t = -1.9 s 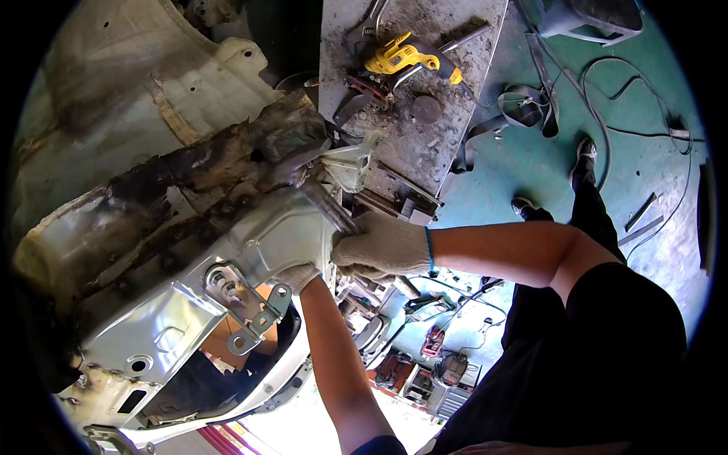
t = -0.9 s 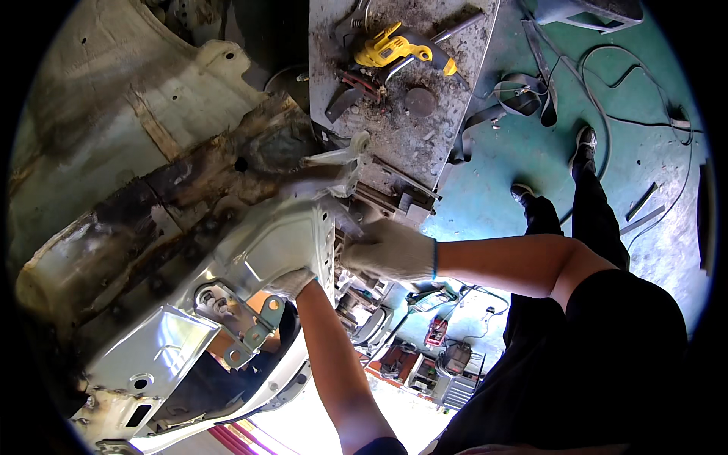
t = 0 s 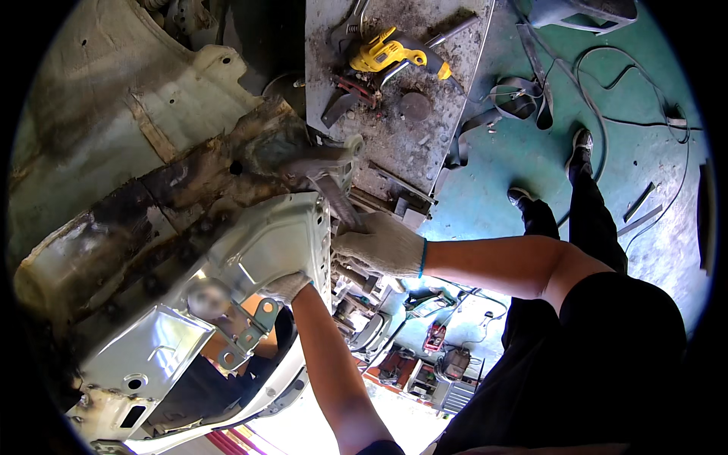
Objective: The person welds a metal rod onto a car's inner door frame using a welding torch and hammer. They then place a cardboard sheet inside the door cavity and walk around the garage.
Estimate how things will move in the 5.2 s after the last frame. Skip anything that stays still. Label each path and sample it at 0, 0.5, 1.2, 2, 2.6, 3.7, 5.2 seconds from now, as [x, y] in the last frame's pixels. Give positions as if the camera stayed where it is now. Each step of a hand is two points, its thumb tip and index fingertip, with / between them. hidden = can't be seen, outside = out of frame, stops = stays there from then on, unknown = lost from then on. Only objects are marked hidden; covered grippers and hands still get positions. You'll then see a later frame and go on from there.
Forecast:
steel-handled hammer: [330, 191] [340, 190] [310, 200] [312, 196] [303, 199] [349, 192] [336, 192]
right hand: [338, 245]/[347, 259] [339, 246]/[346, 257] [324, 251]/[333, 263] [326, 260]/[335, 271] [320, 258]/[335, 269] [355, 248]/[361, 259] [327, 227]/[332, 229]

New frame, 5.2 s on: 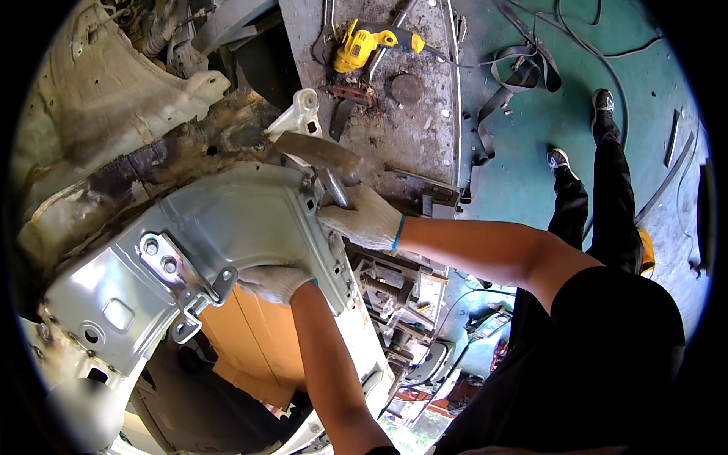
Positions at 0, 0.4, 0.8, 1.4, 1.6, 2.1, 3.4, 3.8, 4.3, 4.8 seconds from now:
steel-handled hammer: [329, 177] [317, 181] [315, 189] [319, 190] [321, 188] [319, 190] [320, 185] [351, 184] [336, 166] [364, 142]
left hand: [252, 258]/[220, 267] [256, 259]/[231, 273] [262, 252]/[234, 269] [262, 257]/[230, 270] [260, 259]/[233, 275] [268, 258]/[233, 276] [267, 247]/[249, 270] [273, 249]/[255, 270] [276, 251]/[259, 269] [274, 240]/[260, 255]
right hand: [322, 214]/[333, 220] [323, 214]/[335, 215] [325, 213]/[333, 214] [329, 211]/[322, 198] [334, 213]/[332, 203] [336, 211]/[329, 198] [329, 215]/[345, 220] [340, 211]/[353, 214] [340, 217]/[356, 229] [353, 204]/[367, 209]

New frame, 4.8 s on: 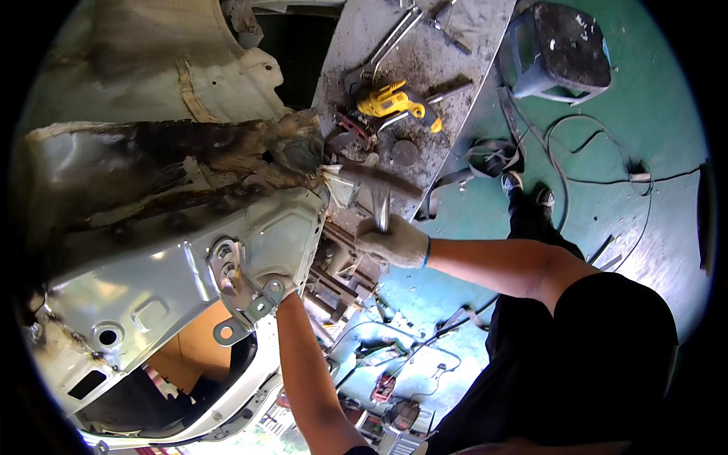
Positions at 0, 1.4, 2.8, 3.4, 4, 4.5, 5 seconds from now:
steel-handled hammer: [381, 200] [526, 223] [411, 261] [408, 265] [415, 255] [421, 238] [431, 223]
welding torch with red handle: hidden outside hidden hidden [552, 262] [452, 226] [451, 162]
left hand: [252, 238]/[231, 246] [514, 253]/[519, 247] [440, 289]/[427, 265] [423, 275]/[443, 285] [444, 277]/[426, 256] [459, 260]/[438, 246] [472, 254]/[452, 240]
right hand: [355, 243]/[364, 250] [548, 122]/[540, 109] unknown

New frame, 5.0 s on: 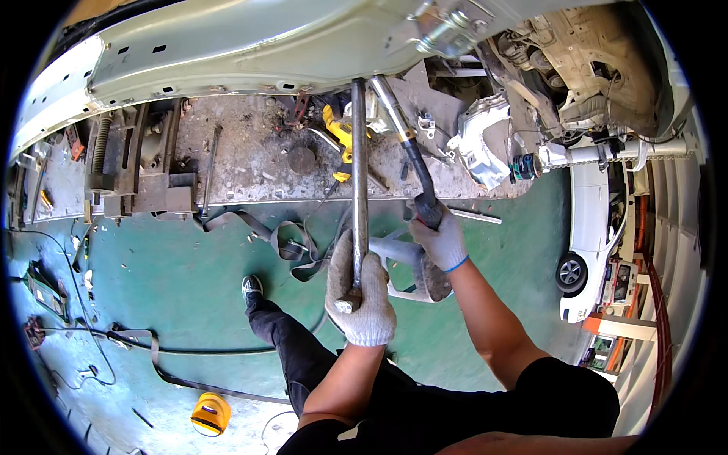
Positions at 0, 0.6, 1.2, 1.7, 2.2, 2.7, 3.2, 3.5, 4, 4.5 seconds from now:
steel-handled hammer: [359, 205] [363, 207] [362, 202] [358, 197] [353, 182] [353, 181] [361, 191] [363, 201] [372, 207] [377, 206]
welding torch with red handle: [425, 191] [417, 190] [408, 196] [402, 202] [398, 201] [397, 198] [415, 218] [422, 204] [435, 187] [438, 184]
left hand: [368, 259]/[347, 236] [370, 263]/[348, 238] [373, 262]/[350, 238] [366, 240]/[345, 220] [360, 224]/[344, 205] [363, 222]/[348, 203] [373, 236]/[353, 216] [375, 247]/[354, 226] [382, 258]/[357, 234] [392, 262]/[365, 239]
right hand: [414, 222]/[417, 210] [405, 227]/[412, 214] [391, 233]/[401, 224] [382, 224]/[391, 213] [376, 216]/[384, 205] [379, 212]/[387, 201] [399, 241]/[410, 219] [407, 231]/[415, 218] [418, 220]/[423, 215] [421, 223]/[424, 218]

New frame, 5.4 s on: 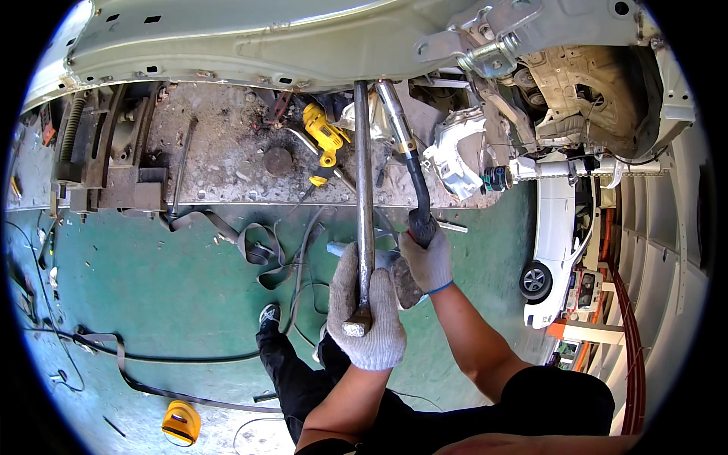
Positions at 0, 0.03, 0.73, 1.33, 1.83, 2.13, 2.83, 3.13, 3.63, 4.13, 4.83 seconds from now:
steel-handled hammer: [365, 214] [365, 214] [352, 206] [347, 201] [349, 206] [348, 197] [357, 210] [362, 214] stops
welding torch with red handle: [421, 199] [421, 199] [398, 200] [388, 198] [388, 198] [385, 197] [407, 196] [417, 197] [425, 196] [431, 192] [418, 196]
left hand: [379, 277]/[351, 252] [379, 277]/[351, 252] [363, 266]/[342, 241] [360, 255]/[336, 231] [360, 256]/[339, 232] [356, 254]/[335, 232] [368, 263]/[344, 240] [372, 272]/[346, 247] [373, 273]/[345, 247] unknown
right hand: [403, 235]/[408, 224] [403, 235]/[408, 224] [397, 237]/[405, 226] [387, 234]/[395, 222] [387, 234]/[394, 222] [386, 235]/[395, 223] [399, 228]/[407, 214] [404, 229]/[413, 219] [412, 232]/[418, 221] [417, 231]/[420, 221] [411, 232]/[416, 220]

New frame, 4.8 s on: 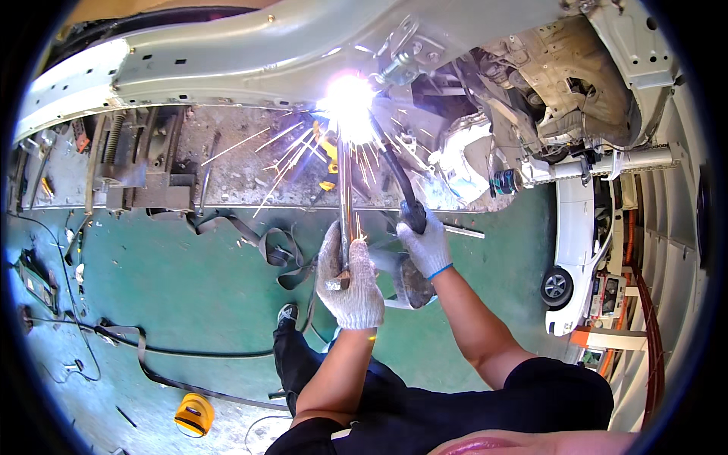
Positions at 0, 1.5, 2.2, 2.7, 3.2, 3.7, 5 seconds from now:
steel-handled hammer: [345, 205] [350, 203] [346, 204] [344, 209] [342, 198] [346, 315] [347, 131]
welding torch with red handle: [407, 193] [423, 194] [410, 195] [405, 199] [442, 237] [420, 139] [390, 184]
left hand: [355, 244]/[336, 225] [361, 247]/[341, 228] [357, 239]/[338, 220] [352, 235]/[334, 218] [351, 236]/[337, 221] [346, 352]/[343, 349] [304, 359]/[319, 362]
right hand: [401, 225]/[407, 215] [418, 226]/[426, 221] [408, 227]/[415, 220] [402, 229]/[413, 212] [433, 269]/[439, 259] [410, 152]/[418, 152] [380, 149]/[390, 130]

